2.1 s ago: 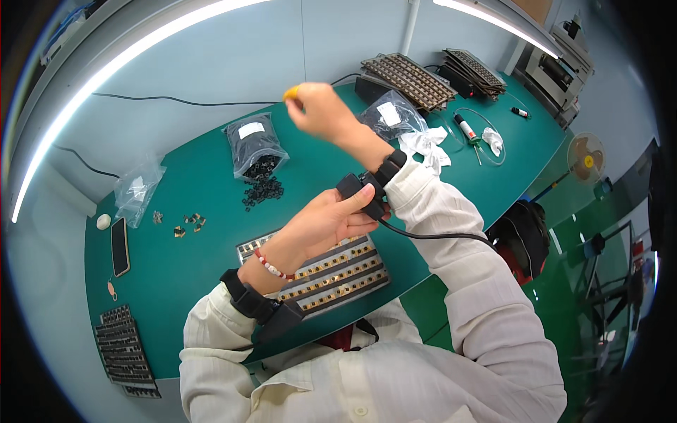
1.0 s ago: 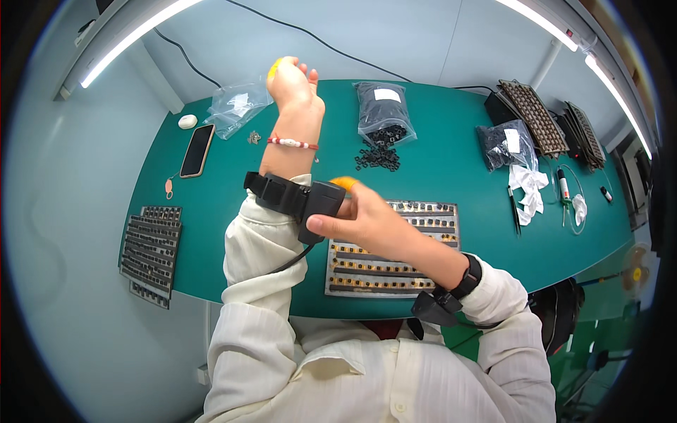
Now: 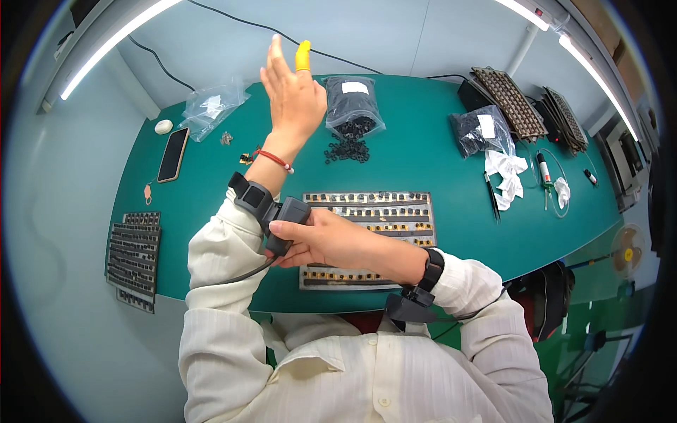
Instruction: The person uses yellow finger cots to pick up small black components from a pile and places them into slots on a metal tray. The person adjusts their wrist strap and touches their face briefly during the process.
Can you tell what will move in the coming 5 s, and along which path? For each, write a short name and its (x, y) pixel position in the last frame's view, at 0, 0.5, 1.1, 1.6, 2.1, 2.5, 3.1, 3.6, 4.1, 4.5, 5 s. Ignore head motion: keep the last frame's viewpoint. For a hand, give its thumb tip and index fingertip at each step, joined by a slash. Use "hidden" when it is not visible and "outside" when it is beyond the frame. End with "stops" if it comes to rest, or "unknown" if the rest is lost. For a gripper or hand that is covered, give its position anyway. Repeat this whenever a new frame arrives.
small black square component: hidden hidden hidden (325, 174) (325, 174) (325, 175) (329, 174) (316, 205) (296, 216) (300, 230) (302, 235)
small black square component: hidden hidden hidden hidden (372, 170) (372, 170) (368, 169) (376, 160) (454, 182) (423, 207) (435, 227)
left hand: (311, 81)/(295, 46) (296, 119)/(292, 103) (329, 168)/(320, 162) (310, 175)/(311, 163) (317, 180)/(319, 168) (321, 174)/(321, 167) (327, 176)/(322, 172) (312, 205)/(308, 199) (293, 219)/(290, 212) (297, 234)/(294, 225) (299, 239)/(281, 239)
right hand: (272, 224)/(265, 238) (325, 225)/(322, 221) (389, 161)/(391, 162) (370, 165)/(369, 158) (384, 171)/(383, 164) (384, 174)/(382, 165) (370, 172)/(374, 168) (380, 163)/(383, 157) (455, 186)/(458, 180) (429, 210)/(432, 203) (440, 231)/(443, 225)

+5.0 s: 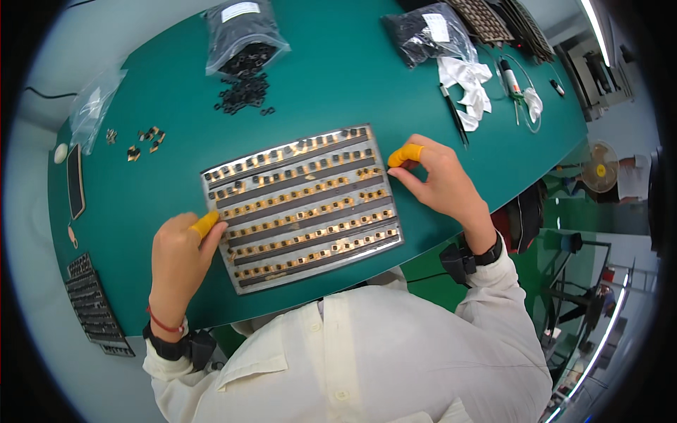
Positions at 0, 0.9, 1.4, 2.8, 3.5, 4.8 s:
small black square component: (388, 169) (374, 181) hidden hidden hidden hidden
small black square component: hidden hidden (253, 131) (223, 203) (234, 228) hidden
small black square component: (271, 110) (271, 110) (282, 110) (287, 119) (361, 149) hidden
left hand: (219, 228)/(200, 235) (235, 141)/(232, 122) (247, 134)/(243, 126) (218, 207)/(213, 198) (237, 234)/(215, 247) (233, 121)/(227, 111)
right hand: (395, 172)/(397, 163) (379, 184)/(398, 184) (290, 112)/(294, 95) (297, 118)/(296, 110) (367, 152)/(367, 141) (346, 136)/(349, 127)

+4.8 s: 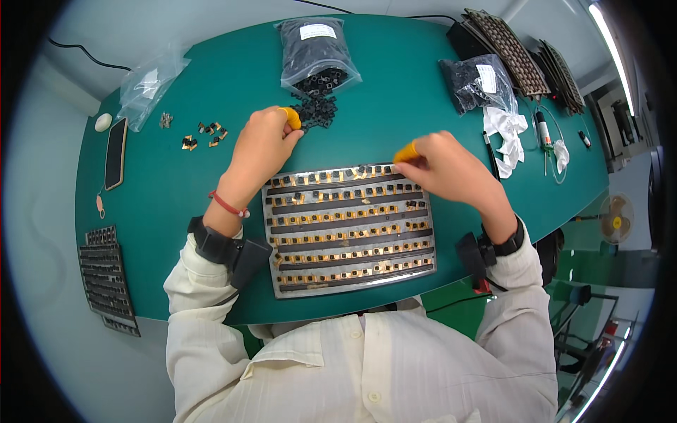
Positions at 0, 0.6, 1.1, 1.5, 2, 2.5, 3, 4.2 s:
small black square component: hidden (276, 144) (297, 151) (284, 171) (296, 219) (294, 235) hidden hidden
small black square component: hidden hidden (337, 141) (328, 139) (404, 185) (405, 203) (407, 211) hidden
left hand: (295, 135)/(290, 124) (271, 147)/(267, 138) (293, 154)/(284, 147) (283, 175)/(275, 169) (294, 223)/(283, 221) (299, 238)/(271, 245) (269, 164)/(259, 153) (455, 265)/(408, 233)
right hand: (401, 169)/(403, 160) (333, 139)/(332, 129) (344, 143)/(345, 135) (334, 142)/(335, 133) (410, 187)/(411, 179) (408, 206)/(412, 200) (412, 215)/(427, 230) (387, 63)/(392, 61)

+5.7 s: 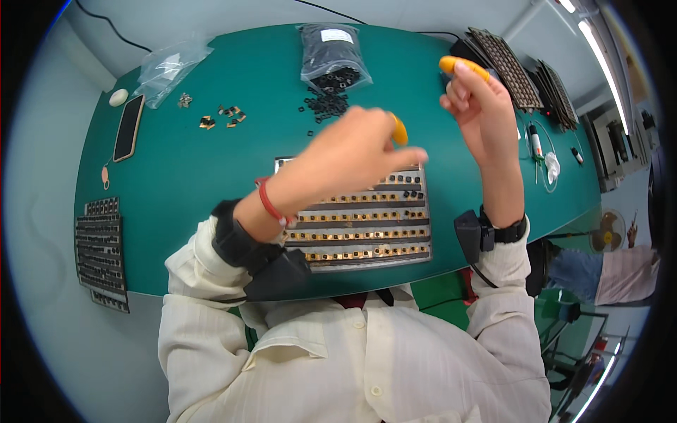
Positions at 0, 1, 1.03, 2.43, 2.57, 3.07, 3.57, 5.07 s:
small black square component: (310, 133) (310, 133) (310, 133) (310, 133) (310, 133) (303, 132) (302, 130) (316, 213)
small black square component: (333, 133) (333, 133) (333, 133) (333, 133) (333, 133) (332, 134) (333, 135) (391, 195)
left hand: (415, 160)/(386, 146) (409, 33)/(390, 15) (408, 28)/(390, 14) (290, 142)/(287, 132) (292, 144)/(290, 132) (293, 139)/(287, 132) (302, 137)/(292, 130) (316, 221)/(289, 225)
right hand: (455, 66)/(438, 65) (278, 247)/(276, 226) (278, 248)/(277, 226) (336, 141)/(337, 132) (342, 142)/(341, 134) (339, 142)/(341, 134) (338, 140)/(338, 133) (392, 201)/(398, 194)

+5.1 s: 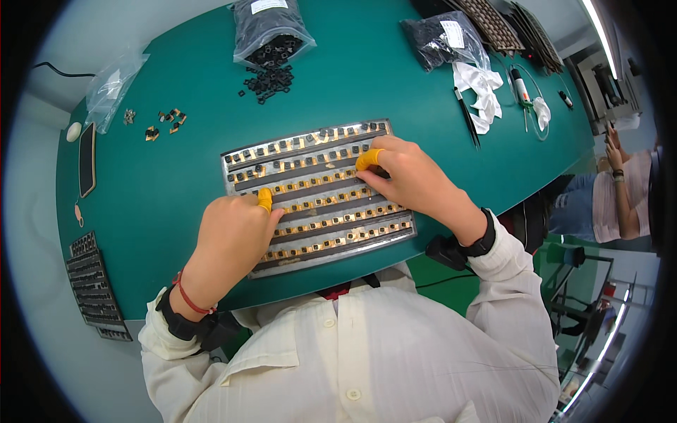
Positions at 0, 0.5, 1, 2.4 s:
small black square component: hidden hidden (266, 118) (270, 156)
left hand: (281, 213)/(253, 223) (249, 122)/(238, 111) (265, 120)/(253, 120) (266, 157)/(259, 150)
right hand: (363, 176)/(369, 166) (357, 187)/(386, 188) (303, 97)/(311, 84) (301, 101)/(301, 94)

